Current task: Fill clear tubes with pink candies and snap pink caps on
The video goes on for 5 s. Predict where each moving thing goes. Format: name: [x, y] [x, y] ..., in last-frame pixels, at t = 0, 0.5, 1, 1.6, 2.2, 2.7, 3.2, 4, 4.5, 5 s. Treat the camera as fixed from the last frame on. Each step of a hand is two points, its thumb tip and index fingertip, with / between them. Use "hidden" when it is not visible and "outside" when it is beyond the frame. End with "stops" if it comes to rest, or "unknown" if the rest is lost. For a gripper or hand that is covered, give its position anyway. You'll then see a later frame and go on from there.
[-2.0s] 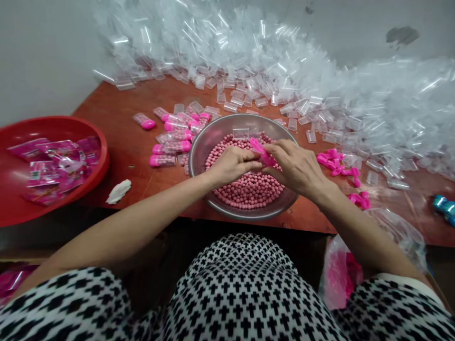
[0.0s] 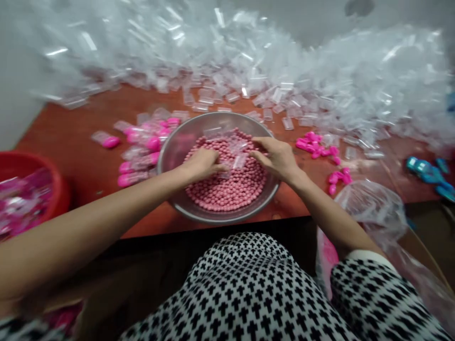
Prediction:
clear plastic tube: [224, 172] [239, 166] [257, 158] [261, 170] [240, 173] [230, 156] [237, 168] [172, 124] hidden hidden
pink flip cap: hidden hidden [333, 173] [305, 161] [249, 173] [245, 157] [250, 168] [189, 119] hidden hidden
right hand: [251, 152]/[249, 142] [308, 160]/[304, 154] [330, 176]/[332, 180] [301, 169]/[302, 150] [248, 180]/[255, 179] [252, 183]/[250, 156] [251, 165]/[242, 167] [261, 136]/[254, 138] [277, 143]/[272, 142] [336, 172]/[332, 168]

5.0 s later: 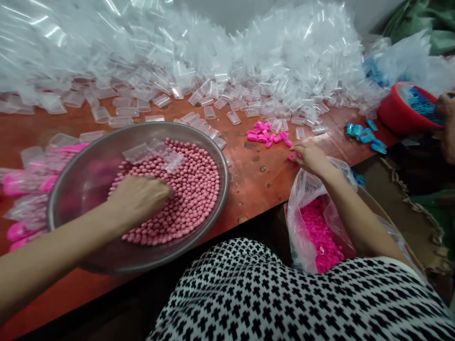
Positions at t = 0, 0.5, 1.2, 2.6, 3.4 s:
clear plastic tube: [183, 182] [189, 170] [126, 207] [105, 199] [103, 207]
pink flip cap: [292, 156] [286, 146] [175, 185] [152, 178] [159, 183]
left hand: [162, 191]/[162, 201] [201, 176]/[197, 173] [166, 197]/[173, 190] [149, 188]/[163, 179] [155, 193]/[162, 184]
right hand: [290, 157]/[286, 154] [285, 143]/[287, 143] [169, 195]/[171, 177] [160, 194]/[146, 172] [144, 184]/[153, 183]

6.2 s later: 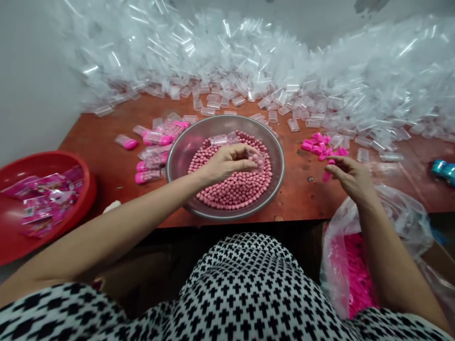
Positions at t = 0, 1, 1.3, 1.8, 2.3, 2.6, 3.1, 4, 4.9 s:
clear plastic tube: [256, 160] [242, 164] [243, 161] [244, 156] [240, 162] [243, 161] [243, 158] [235, 157] [237, 158]
pink flip cap: hidden [268, 147] [271, 148] [267, 145] [247, 161] [255, 161] [251, 155] [243, 156] [247, 157]
left hand: [258, 165]/[257, 159] [246, 165]/[248, 166] [258, 168]/[258, 171] [249, 163]/[253, 158] [245, 166]/[253, 162] [244, 163]/[251, 161] [246, 164]/[254, 160] [241, 159]/[249, 160] [243, 160]/[250, 158]

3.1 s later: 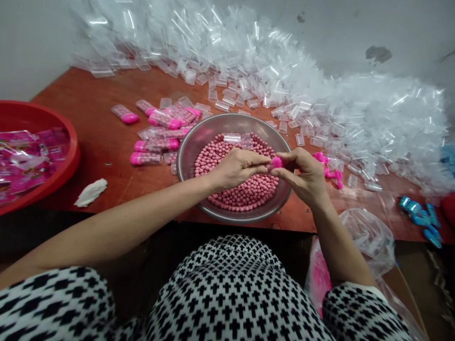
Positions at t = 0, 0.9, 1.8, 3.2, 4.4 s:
clear plastic tube: [232, 138] [232, 138] [232, 138] hidden [282, 168]
right hand: [272, 171]/[279, 161] [264, 170]/[266, 165] [275, 162]/[265, 162] [306, 157]/[296, 156] [311, 161]/[301, 158]

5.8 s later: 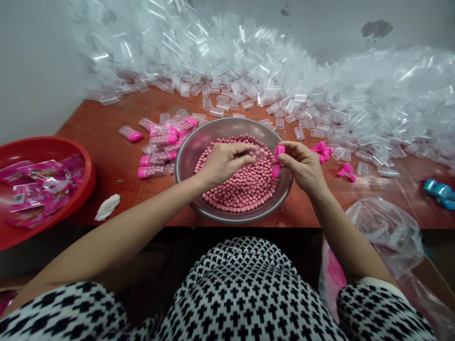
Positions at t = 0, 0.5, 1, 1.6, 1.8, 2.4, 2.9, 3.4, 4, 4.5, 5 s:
clear plastic tube: [255, 152] [253, 148] [251, 152] [247, 161] [249, 165] [244, 146] [248, 152] [244, 155] hidden hidden hidden
pink flip cap: [279, 155] [279, 155] [274, 144] [258, 160] [260, 165] [259, 145] [263, 151] [257, 155] hidden hidden hidden
clear plastic tube: [245, 151] [245, 151] [245, 151] [245, 151] [245, 151] [245, 151] [245, 151] [245, 151] [245, 151] [250, 151] [257, 152]
left hand: [258, 159]/[262, 154] [257, 154]/[257, 148] [257, 157]/[260, 148] [253, 165]/[259, 162] [254, 167]/[261, 165] [253, 152]/[258, 144] [253, 159]/[258, 153] [250, 159]/[258, 157] [212, 132]/[215, 123] [256, 159]/[250, 157] [248, 162]/[246, 168]
right hand: [277, 156]/[278, 146] [278, 156]/[279, 145] [269, 150]/[269, 134] [258, 166]/[253, 161] [260, 169]/[255, 166] [269, 158]/[266, 136] [273, 138]/[254, 151] [253, 146]/[249, 153] [287, 140]/[279, 142] [294, 142]/[285, 144] [312, 155]/[307, 154]

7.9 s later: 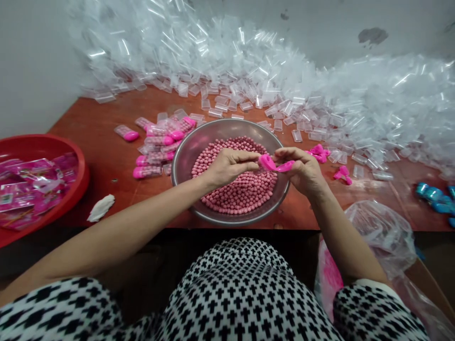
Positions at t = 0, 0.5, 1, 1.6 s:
clear plastic tube: [255, 162] [254, 163] [241, 152] hidden
pink flip cap: [271, 164] [267, 163] [257, 151] hidden
left hand: [265, 168]/[267, 164] [262, 168]/[265, 163] [246, 153]/[254, 149] [186, 113]/[194, 113]
right hand: [288, 165]/[277, 155] [268, 158]/[261, 164] [270, 145]/[251, 152] [257, 162]/[254, 162]

